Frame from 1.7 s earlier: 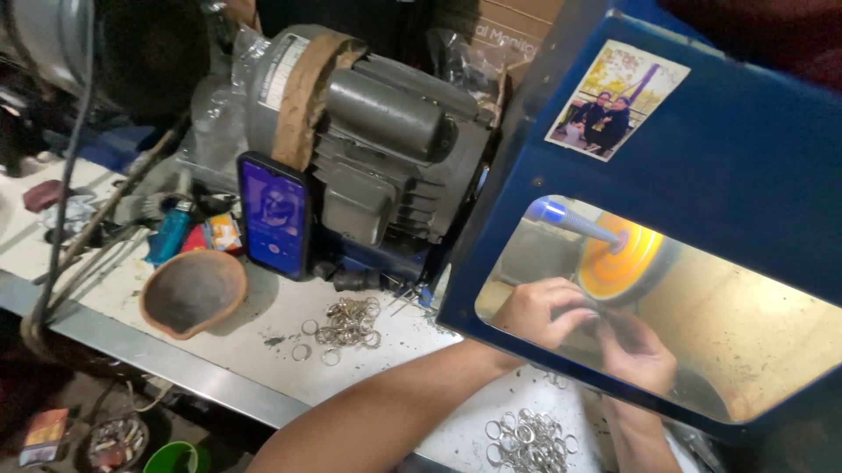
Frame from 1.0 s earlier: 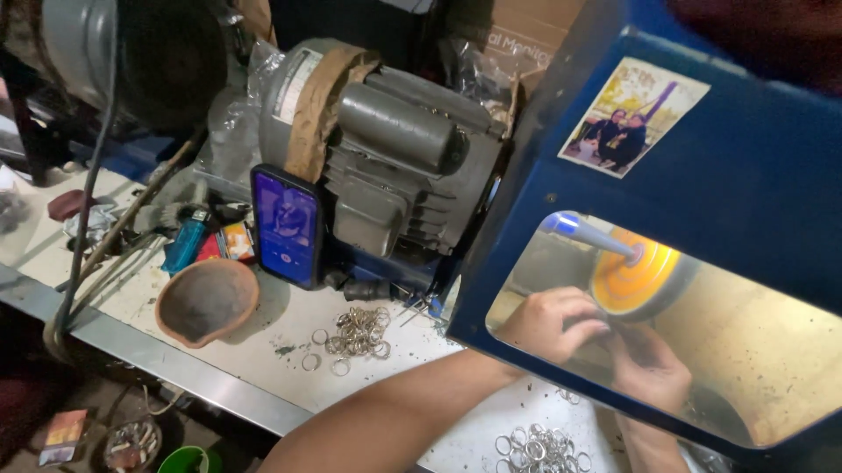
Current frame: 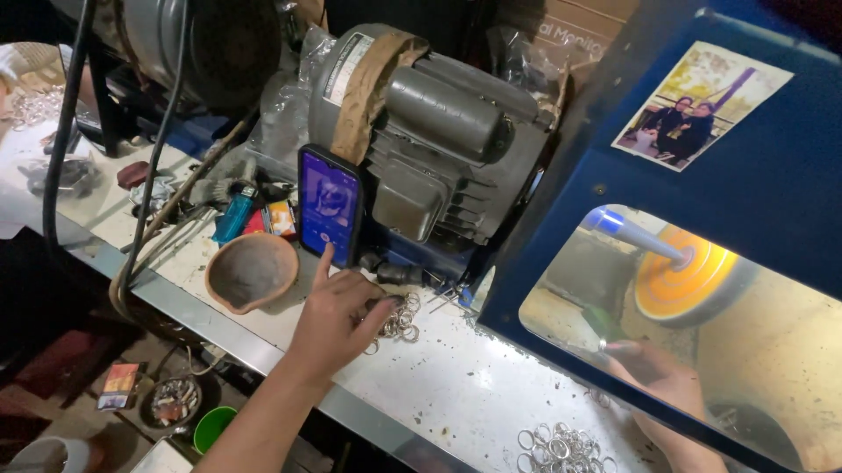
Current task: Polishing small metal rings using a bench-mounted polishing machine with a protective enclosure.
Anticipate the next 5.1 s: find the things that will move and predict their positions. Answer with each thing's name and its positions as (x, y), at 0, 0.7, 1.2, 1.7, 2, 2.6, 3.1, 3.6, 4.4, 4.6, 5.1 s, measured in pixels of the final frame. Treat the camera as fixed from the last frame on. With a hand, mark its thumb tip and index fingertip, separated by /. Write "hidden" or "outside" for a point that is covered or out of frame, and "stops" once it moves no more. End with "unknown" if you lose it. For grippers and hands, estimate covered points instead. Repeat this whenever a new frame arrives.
silver ring: (603, 346) (608, 340) (639, 334) (642, 339) (650, 339) (646, 341) (649, 348) (651, 346) (643, 339) (649, 338) (660, 357)
left hand: (394, 300)/(385, 308) (546, 422)/(524, 407) (643, 352)/(635, 334) (643, 345)/(646, 336) (645, 346)/(643, 336) (643, 347)/(642, 337) (639, 349)/(641, 347) (641, 357)/(648, 342) (635, 341)/(644, 333) (641, 345)/(649, 335) (656, 369)/(649, 351)
right hand: (606, 359)/(604, 353) (611, 360)/(608, 346) (633, 334)/(638, 325) (646, 349)/(656, 337) (648, 345)/(657, 334) (646, 348)/(652, 339) (643, 360)/(664, 364) (649, 355)/(647, 349) (638, 344)/(647, 335) (642, 346)/(651, 336) (654, 369)/(658, 366)

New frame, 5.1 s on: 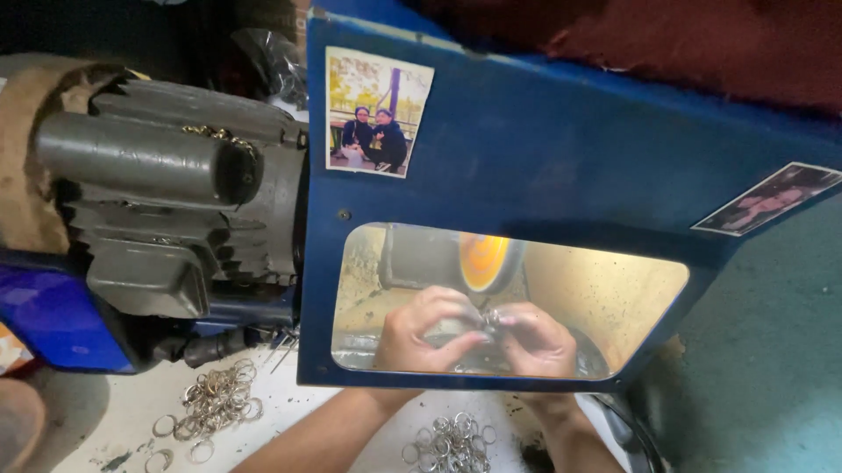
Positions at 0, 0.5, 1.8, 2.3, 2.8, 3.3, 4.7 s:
silver ring: (491, 319) (481, 323) (483, 311) (478, 304) (482, 307) (489, 308) (471, 297)
left hand: (487, 335)/(477, 322) (480, 333)/(475, 322) (476, 324)/(479, 312) (472, 307)/(476, 303) (473, 309)/(478, 303) (481, 315)/(482, 307) (472, 298)/(469, 301)
right hand: (493, 329)/(495, 326) (487, 333)/(484, 320) (479, 318)/(481, 306) (476, 309)/(480, 297) (479, 310)/(484, 300) (489, 314)/(490, 306) (466, 297)/(464, 306)

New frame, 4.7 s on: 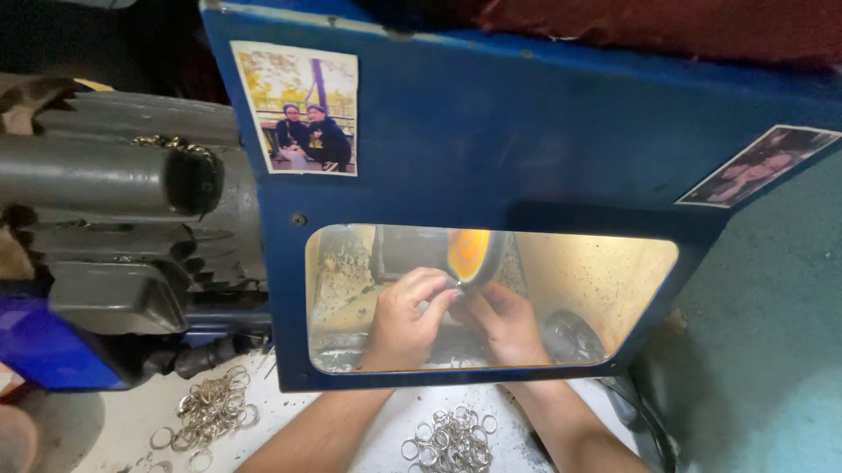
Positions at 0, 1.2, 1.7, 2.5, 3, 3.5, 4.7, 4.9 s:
silver ring: (460, 286) (459, 287) (460, 287) (468, 287) (470, 313) (468, 300) hidden hidden
left hand: (460, 288)/(458, 291) (450, 285)/(451, 290) (459, 287)/(468, 296) (463, 287)/(471, 300) (460, 311)/(456, 304) (457, 306)/(459, 300) (438, 282)/(437, 285) (438, 282)/(438, 283)
right hand: (456, 287)/(456, 296) (460, 289)/(455, 280) (464, 290)/(466, 284) (467, 290)/(470, 291) (476, 326)/(478, 318) (470, 307)/(474, 302) (461, 320)/(457, 312) (430, 410)/(423, 374)

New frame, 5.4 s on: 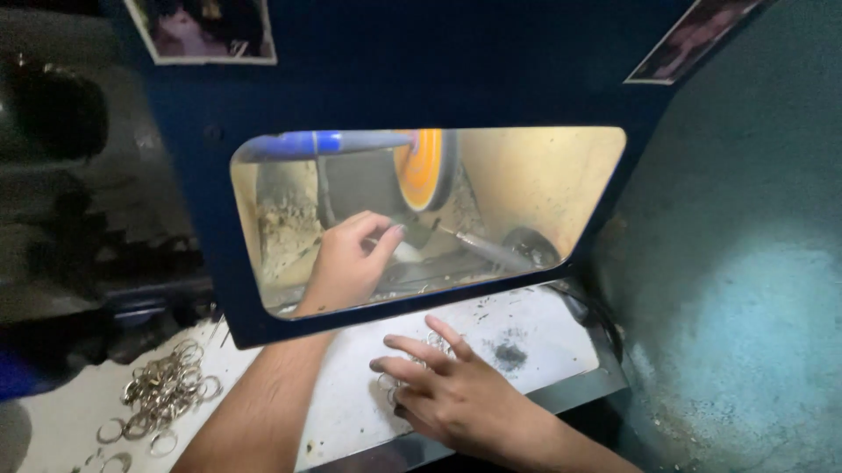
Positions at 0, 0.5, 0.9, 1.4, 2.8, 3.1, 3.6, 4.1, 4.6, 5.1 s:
silver ring: hidden (424, 251) (397, 221) (382, 215) (372, 211) (377, 213) (359, 205) hidden hidden hidden
left hand: (398, 231)/(399, 237) (410, 243)/(412, 228) (397, 224)/(395, 233) (389, 222)/(383, 225) (384, 218)/(379, 193) (390, 221)/(383, 195) (373, 209)/(362, 198) (417, 271)/(409, 256) (401, 325)/(396, 273) outside
right hand: (395, 401)/(407, 397) (426, 243)/(413, 225) (416, 244)/(407, 221) (428, 251)/(418, 228) (420, 235)/(406, 247) (416, 222)/(397, 245) (439, 241)/(429, 213) (434, 250)/(424, 238) (436, 239)/(430, 221) (436, 243)/(431, 232)

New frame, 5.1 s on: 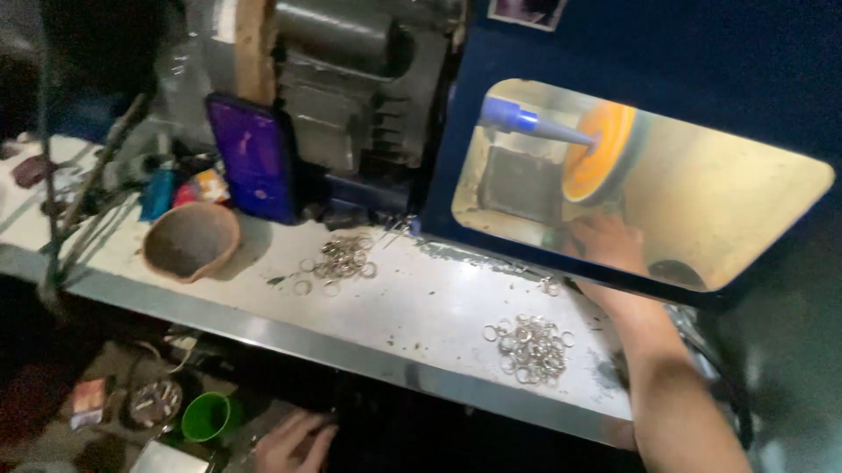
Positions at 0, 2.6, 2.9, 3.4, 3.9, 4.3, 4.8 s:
green polishing compound bar: (563, 240) hidden (563, 244) (565, 244) (566, 244) (595, 250) (623, 349)
left hand: (333, 425)/(331, 419) (392, 374)/(366, 382) (330, 361)/(346, 342) (308, 175)/(223, 111) (294, 167)/(217, 94) (299, 164)/(215, 110) (432, 367)/(438, 344)
right hand: (568, 244)/(566, 235) (573, 178)/(584, 160) (552, 257)/(557, 232) (553, 248)/(559, 222) (550, 245)/(564, 224) (560, 244)/(572, 229) (608, 359)/(613, 321)

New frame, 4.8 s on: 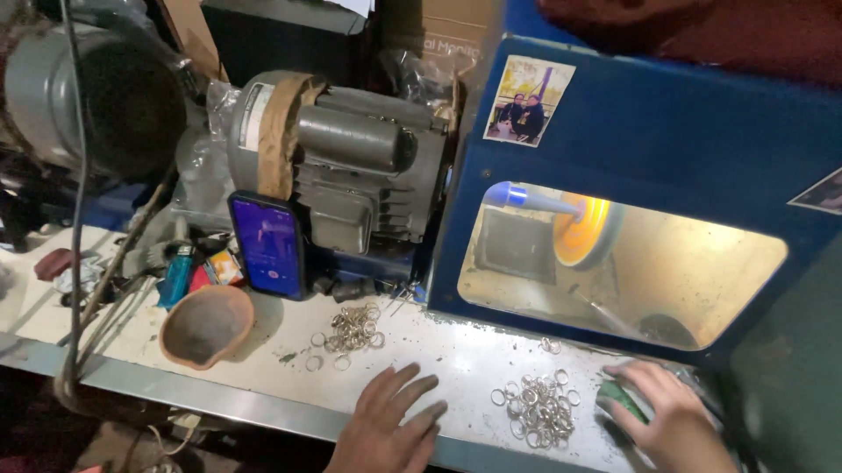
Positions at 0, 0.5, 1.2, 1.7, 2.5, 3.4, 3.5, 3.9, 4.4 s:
left hand: (436, 431)/(440, 407) (416, 408)/(419, 397) (414, 407)/(418, 394) (418, 402)/(420, 392) (426, 423)/(425, 398) (421, 395)/(425, 392) (424, 396)/(426, 386) (427, 401)/(426, 392) (412, 450)/(414, 438)
right hand: (606, 409)/(607, 369) (575, 268)/(557, 265) (542, 234)/(527, 228) (550, 257)/(536, 248) (527, 225)/(529, 205) (538, 212)/(559, 224) (546, 212)/(555, 224) (531, 251)/(522, 244) (562, 285)/(551, 269)

